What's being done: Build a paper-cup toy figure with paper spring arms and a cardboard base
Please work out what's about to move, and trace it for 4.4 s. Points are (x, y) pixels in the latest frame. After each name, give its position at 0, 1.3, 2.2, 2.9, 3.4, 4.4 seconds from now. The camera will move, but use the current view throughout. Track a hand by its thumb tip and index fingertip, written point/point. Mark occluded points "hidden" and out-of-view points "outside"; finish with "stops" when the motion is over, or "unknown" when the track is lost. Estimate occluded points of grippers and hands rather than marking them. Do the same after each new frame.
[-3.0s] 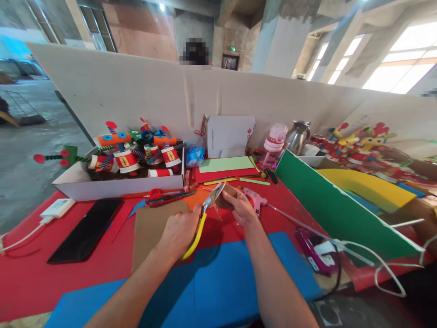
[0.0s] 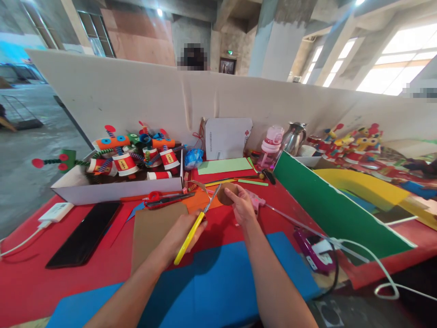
scissors with yellow and red handles: (202, 215) (185, 217) (112, 268) (103, 275) (109, 276) hidden
small brown cardboard piece: (227, 194) (218, 191) (213, 195) (209, 196) (212, 201) (215, 200)
left hand: (206, 223)/(201, 227) (192, 226)/(187, 217) (111, 271)/(104, 266) (206, 200)/(203, 202) (121, 241)/(119, 248) unknown
right hand: (225, 189)/(228, 186) (221, 187)/(224, 189) (217, 190)/(219, 192) (211, 195)/(215, 192) (207, 201)/(208, 193) (215, 191)/(216, 190)

